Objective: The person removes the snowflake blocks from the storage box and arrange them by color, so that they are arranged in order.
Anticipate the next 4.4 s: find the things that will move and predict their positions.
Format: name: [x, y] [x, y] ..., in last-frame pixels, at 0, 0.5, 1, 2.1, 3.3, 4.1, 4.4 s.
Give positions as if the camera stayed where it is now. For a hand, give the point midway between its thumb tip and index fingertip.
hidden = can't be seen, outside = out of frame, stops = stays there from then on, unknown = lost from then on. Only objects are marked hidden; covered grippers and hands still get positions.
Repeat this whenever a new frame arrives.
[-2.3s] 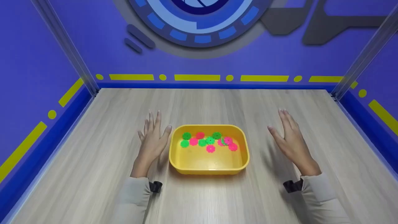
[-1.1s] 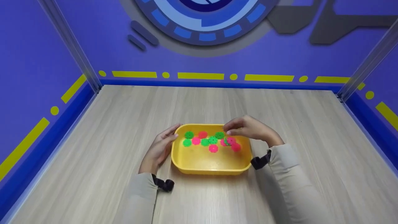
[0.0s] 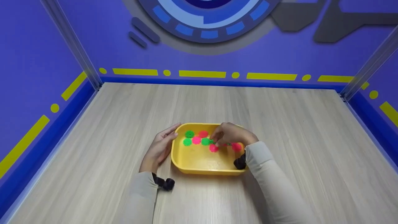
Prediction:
pink snowflake block: [213, 148] [213, 150] [213, 150] [211, 152] [215, 142] [235, 127] [244, 125]
right hand: [217, 145] [215, 150] [215, 153] [214, 151] [218, 141] [238, 127] [246, 123]

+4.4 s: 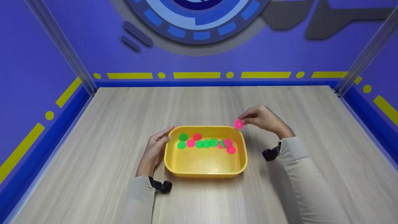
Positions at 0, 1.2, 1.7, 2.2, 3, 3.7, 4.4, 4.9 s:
pink snowflake block: [239, 124] [250, 132] stops
right hand: [242, 123] [255, 130] [253, 132] [253, 133] [254, 130] [247, 122] [231, 130] [223, 137]

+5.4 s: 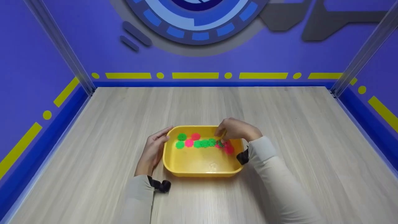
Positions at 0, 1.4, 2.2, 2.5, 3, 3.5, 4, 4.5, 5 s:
pink snowflake block: [226, 144] [220, 146] [220, 148] [220, 149] [219, 152] [217, 149] [218, 142] [226, 134] [235, 130]
right hand: [221, 141] [219, 145] [218, 148] [218, 151] [218, 152] [218, 147] [221, 140] [227, 133] [237, 129]

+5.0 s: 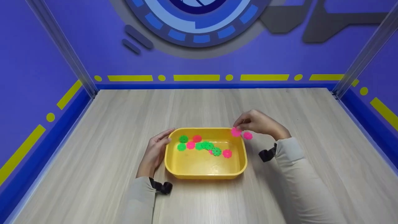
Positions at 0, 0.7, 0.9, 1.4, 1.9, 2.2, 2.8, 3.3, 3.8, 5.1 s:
pink snowflake block: [236, 132] [249, 130] [253, 130] [256, 134] stops
right hand: [238, 131] [252, 129] [255, 129] [259, 132] [259, 135] [260, 135] [259, 134] [259, 134] [258, 128] [229, 139]

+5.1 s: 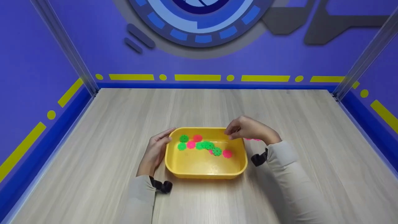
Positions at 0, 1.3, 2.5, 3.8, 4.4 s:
pink snowflake block: [228, 154] [228, 154] [226, 156] [221, 155] [218, 154]
right hand: [230, 139] [225, 150] [223, 156] [223, 157] [220, 155]

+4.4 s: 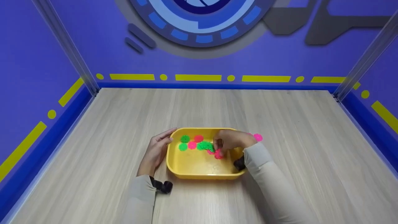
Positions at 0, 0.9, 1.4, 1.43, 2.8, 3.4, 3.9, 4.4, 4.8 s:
pink snowflake block: [219, 154] [218, 149] [222, 143] [222, 143] [242, 133] [254, 133] [262, 135] [267, 138] [268, 138]
right hand: [221, 155] [221, 148] [224, 142] [224, 142] [244, 133] [256, 132] [264, 134] [270, 136] [271, 137]

